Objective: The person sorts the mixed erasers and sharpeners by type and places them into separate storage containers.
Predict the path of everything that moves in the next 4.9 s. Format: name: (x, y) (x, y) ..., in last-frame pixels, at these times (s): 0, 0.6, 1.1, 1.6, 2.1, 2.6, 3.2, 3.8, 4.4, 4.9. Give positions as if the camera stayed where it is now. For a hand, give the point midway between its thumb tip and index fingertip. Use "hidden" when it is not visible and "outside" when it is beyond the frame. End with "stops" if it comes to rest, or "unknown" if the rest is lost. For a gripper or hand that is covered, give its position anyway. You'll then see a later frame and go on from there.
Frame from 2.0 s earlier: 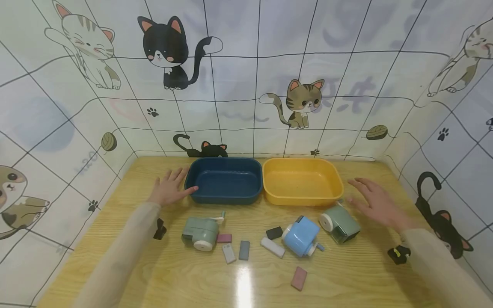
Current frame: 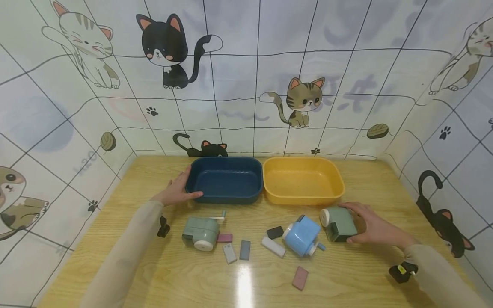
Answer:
green pencil sharpener: (340, 223) (339, 223) (339, 224) (343, 222) (344, 215) (339, 204) (331, 193) (323, 185) (313, 181) (307, 178)
right hand: (346, 224) (345, 223) (345, 223) (349, 221) (350, 214) (347, 202) (338, 191) (328, 184) (317, 179) (311, 178)

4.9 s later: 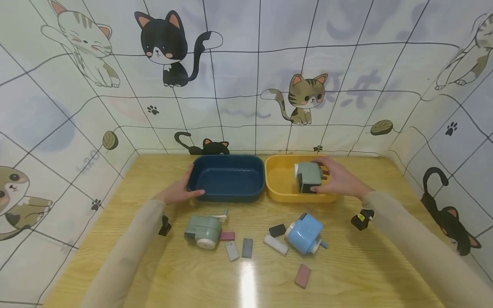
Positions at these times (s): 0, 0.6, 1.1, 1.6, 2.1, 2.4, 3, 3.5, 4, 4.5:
green pencil sharpener: (309, 176) (298, 171) (288, 172) (285, 170) (279, 170) (279, 174) stops
right hand: (314, 176) (305, 169) (293, 170) (290, 167) (285, 168) (284, 173) (283, 175) (282, 176) (283, 172) (287, 172)

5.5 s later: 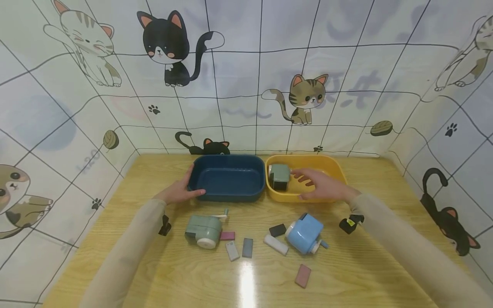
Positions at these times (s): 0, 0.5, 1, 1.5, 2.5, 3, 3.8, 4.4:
blue pencil sharpener: (305, 234) (305, 234) (305, 234) (305, 234) (305, 233) (304, 233) (304, 223) (306, 212)
right hand: (298, 185) (301, 196) (302, 215) (304, 229) (309, 232) (309, 232) (308, 222) (310, 211)

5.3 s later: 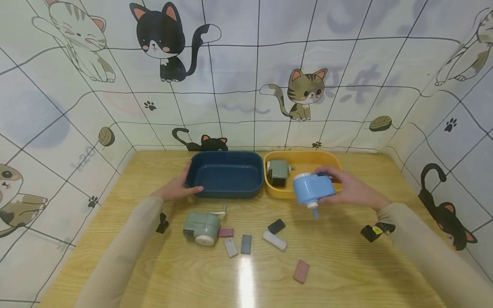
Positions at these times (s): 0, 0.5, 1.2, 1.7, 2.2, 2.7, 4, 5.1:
blue pencil sharpener: (313, 189) (316, 177) (314, 168) (315, 164) (316, 161) (317, 163) (316, 169) (317, 170)
right hand: (319, 188) (323, 176) (319, 167) (320, 163) stops

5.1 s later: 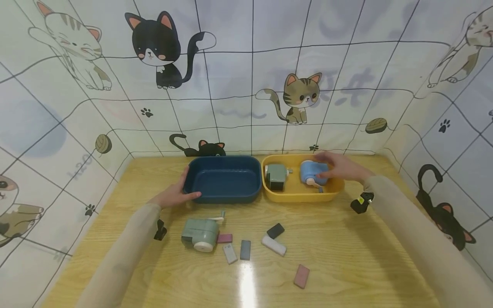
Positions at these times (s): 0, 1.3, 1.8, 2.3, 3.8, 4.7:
right hand: (319, 167) (296, 187) (282, 200) (266, 215) (222, 223) (199, 229)

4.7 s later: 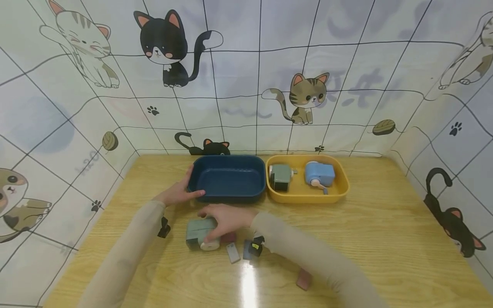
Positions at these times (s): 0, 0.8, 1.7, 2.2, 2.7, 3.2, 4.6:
green pencil sharpener: (203, 233) (202, 233) (207, 229) (227, 216) (252, 204) (276, 194) (305, 177)
right hand: (203, 228) (204, 235) (208, 229) (226, 215) (251, 203) (275, 195) (307, 178)

